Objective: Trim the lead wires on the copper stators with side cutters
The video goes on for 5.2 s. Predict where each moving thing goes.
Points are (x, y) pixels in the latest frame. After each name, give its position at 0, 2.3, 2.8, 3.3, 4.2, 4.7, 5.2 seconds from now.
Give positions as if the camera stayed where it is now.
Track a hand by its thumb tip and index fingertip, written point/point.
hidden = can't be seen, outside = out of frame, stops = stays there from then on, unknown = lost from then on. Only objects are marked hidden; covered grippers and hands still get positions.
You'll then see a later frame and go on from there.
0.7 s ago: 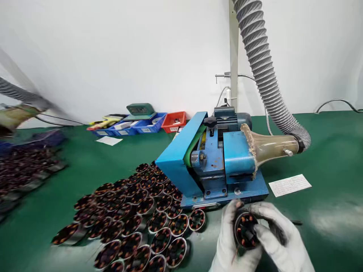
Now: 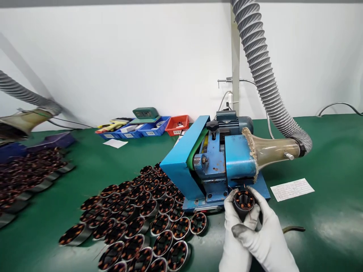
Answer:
copper-wound stator ring: (244, 202) outside hidden hidden hidden hidden hidden
copper-wound stator ring: (74, 234) (74, 234) (142, 255) outside outside (256, 269) (247, 204)
left hand: (244, 201)/(235, 191) (43, 261)/(34, 256) unknown

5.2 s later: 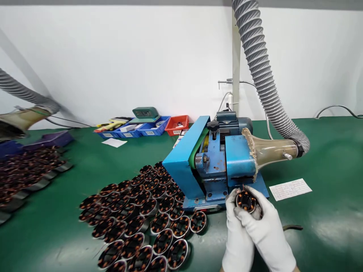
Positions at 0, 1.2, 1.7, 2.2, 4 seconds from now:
copper-wound stator ring: (246, 202) (253, 249) hidden hidden (249, 249)
right hand: (236, 213)/(242, 191) (285, 214)/(283, 218) (278, 205)/(276, 206) (277, 199)/(271, 198) (252, 230)/(252, 219)

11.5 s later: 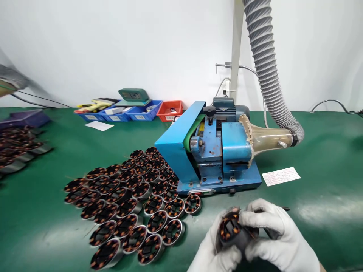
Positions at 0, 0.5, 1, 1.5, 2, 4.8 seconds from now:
copper-wound stator ring: (233, 230) (245, 243) (243, 204) (239, 175) (244, 207) (234, 236)
yellow-handled side cutters: (284, 209) (284, 209) (284, 209) (284, 209) (284, 209) (265, 219)
right hand: (242, 258)/(239, 225) (249, 227)/(245, 216) (234, 216)/(240, 188) (230, 174)/(233, 170) (235, 213)/(240, 193) (261, 222)/(262, 200)

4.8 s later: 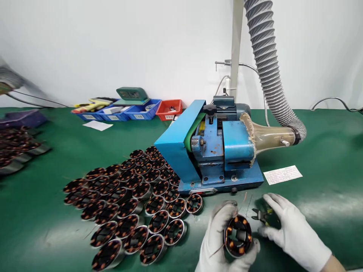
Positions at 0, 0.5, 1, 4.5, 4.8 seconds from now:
copper-wound stator ring: (238, 236) hidden hidden hidden (231, 255)
yellow-handled side cutters: (268, 217) (277, 230) (284, 244) (275, 212) (263, 210)
right hand: (263, 221)/(264, 198) (273, 235)/(261, 224) (277, 255)/(263, 254) (260, 220)/(261, 226) (265, 213)/(262, 202)

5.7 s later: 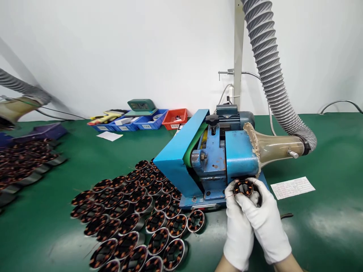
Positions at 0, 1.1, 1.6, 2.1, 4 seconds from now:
copper-wound stator ring: (243, 190) (243, 189) (254, 251) (245, 208) outside
left hand: (251, 193)/(239, 183) (250, 192)/(239, 182) (269, 257)/(248, 228) unknown
right hand: (237, 195)/(243, 182) (238, 194)/(242, 182) (258, 223)/(256, 219) (235, 221)/(244, 196) unknown

